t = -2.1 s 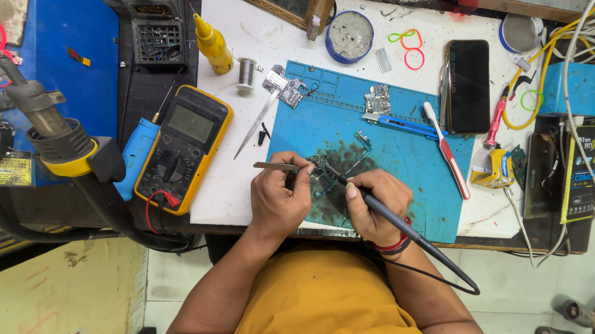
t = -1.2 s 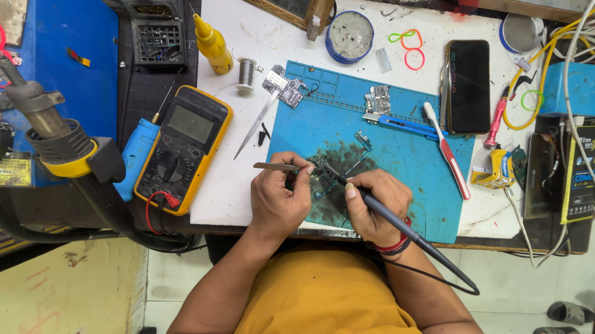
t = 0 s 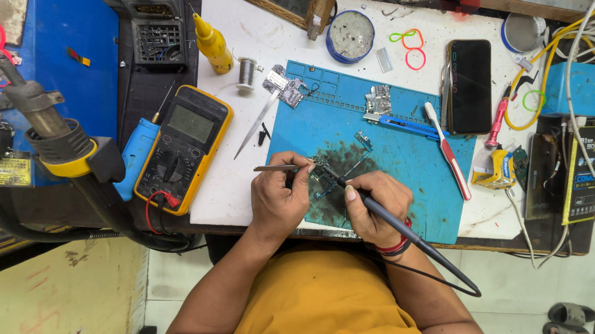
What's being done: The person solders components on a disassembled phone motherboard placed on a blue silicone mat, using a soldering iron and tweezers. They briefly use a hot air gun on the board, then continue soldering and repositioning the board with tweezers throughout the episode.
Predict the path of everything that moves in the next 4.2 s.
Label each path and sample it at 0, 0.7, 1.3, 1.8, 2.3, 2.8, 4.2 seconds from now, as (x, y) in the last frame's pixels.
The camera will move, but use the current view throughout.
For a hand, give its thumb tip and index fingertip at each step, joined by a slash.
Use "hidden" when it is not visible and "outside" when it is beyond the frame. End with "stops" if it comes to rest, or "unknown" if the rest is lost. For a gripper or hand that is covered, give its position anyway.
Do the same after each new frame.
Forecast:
dark blue-grey soldering iron: (384, 213) (384, 213) (384, 213) (385, 212) (350, 191) (359, 197) (391, 220)
right hand: (350, 183)/(354, 185) (351, 182)/(355, 185) (350, 183)/(354, 185) (352, 183)/(356, 184) (330, 184)/(339, 160) (343, 190)/(347, 168) (358, 189)/(361, 192)

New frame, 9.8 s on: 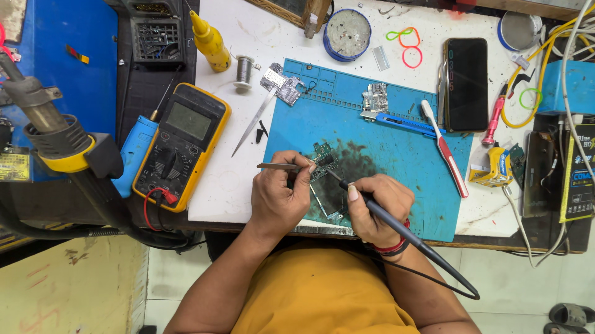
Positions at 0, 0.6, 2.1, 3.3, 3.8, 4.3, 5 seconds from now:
dark blue-grey soldering iron: (384, 215) (384, 215) (385, 216) (384, 218) (379, 210) (341, 193) (372, 205)
steel tweezers: (284, 167) (285, 167) (284, 167) (284, 167) (285, 167) (282, 166) (266, 157)
green phone motherboard: (322, 164) (322, 164) (322, 164) (322, 164) (322, 164) (315, 166) (309, 167)
left hand: (311, 165)/(304, 163) (311, 165)/(304, 163) (311, 165)/(305, 163) (311, 165)/(305, 163) (311, 165)/(304, 162) (308, 164)/(300, 162) (296, 156)/(287, 154)
right hand: (352, 185)/(356, 190) (352, 184)/(356, 189) (352, 186)/(357, 190) (352, 186)/(356, 191) (350, 179)/(353, 166) (322, 184)/(327, 150) (344, 176)/(355, 162)

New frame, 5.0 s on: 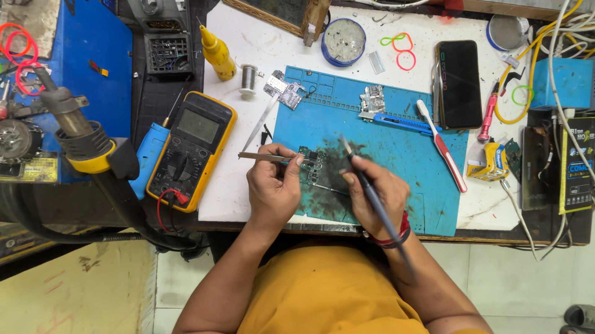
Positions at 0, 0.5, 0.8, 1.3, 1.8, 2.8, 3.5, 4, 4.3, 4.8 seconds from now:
right hand: (345, 174)/(355, 160) (343, 182)/(345, 181) stops

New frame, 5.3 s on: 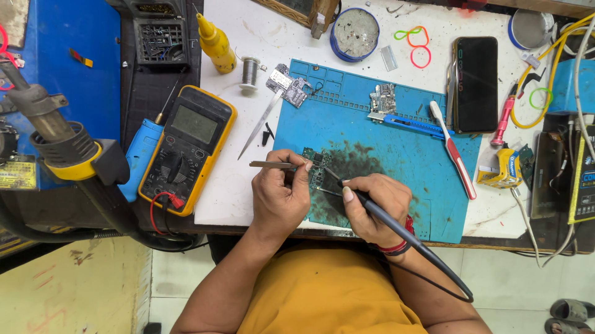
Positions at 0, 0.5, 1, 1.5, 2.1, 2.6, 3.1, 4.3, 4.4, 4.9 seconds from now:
dark blue-grey soldering iron: (383, 215) (382, 215) (383, 215) (383, 215) (383, 215) (383, 216) hidden (358, 191) (345, 192) (345, 178)
steel tweezers: (281, 165) (281, 164) (281, 165) (281, 165) (281, 165) (281, 165) (281, 165) (276, 160) (272, 156) (273, 144)
green phone motherboard: (317, 169) (317, 169) (317, 169) (317, 169) (317, 169) (317, 169) (317, 169) (317, 169) (317, 169) (327, 150)
left hand: (308, 162)/(300, 161) (308, 162)/(300, 161) (308, 162)/(300, 161) (309, 162)/(301, 161) (308, 162)/(300, 161) (309, 163)/(300, 161) (308, 163)/(300, 161) (304, 157)/(294, 155) (301, 153)/(290, 151) (297, 141)/(285, 137)

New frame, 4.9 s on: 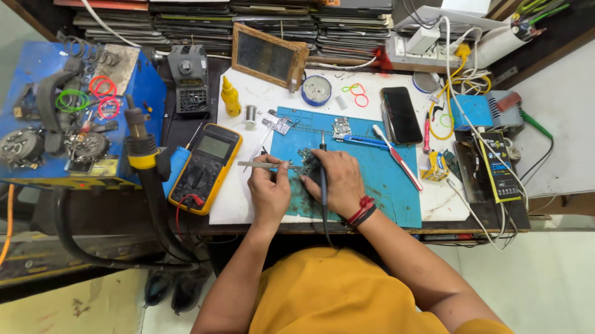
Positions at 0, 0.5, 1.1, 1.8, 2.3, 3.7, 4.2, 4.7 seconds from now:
dark blue-grey soldering iron: (324, 184) (336, 177) (340, 173) (339, 175) (342, 173) (352, 169) (379, 169) (370, 188)
steel tweezers: (269, 166) (263, 160) (283, 102) (289, 101) (286, 99) (271, 127) (279, 163) (287, 164)
left hand: (286, 163)/(277, 161) (283, 154)/(275, 154) (300, 100)/(297, 98) (304, 99)/(302, 96) (303, 97)/(300, 96) (294, 124)/(290, 121) (299, 164)/(297, 163) (306, 166)/(304, 165)
right hand: (305, 179)/(314, 151) (310, 165)/(323, 143) (315, 165)/(326, 144) (314, 165)/(324, 145) (320, 161)/(328, 143) (336, 153)/(343, 135) (360, 158)/(355, 158) (341, 172)/(342, 176)

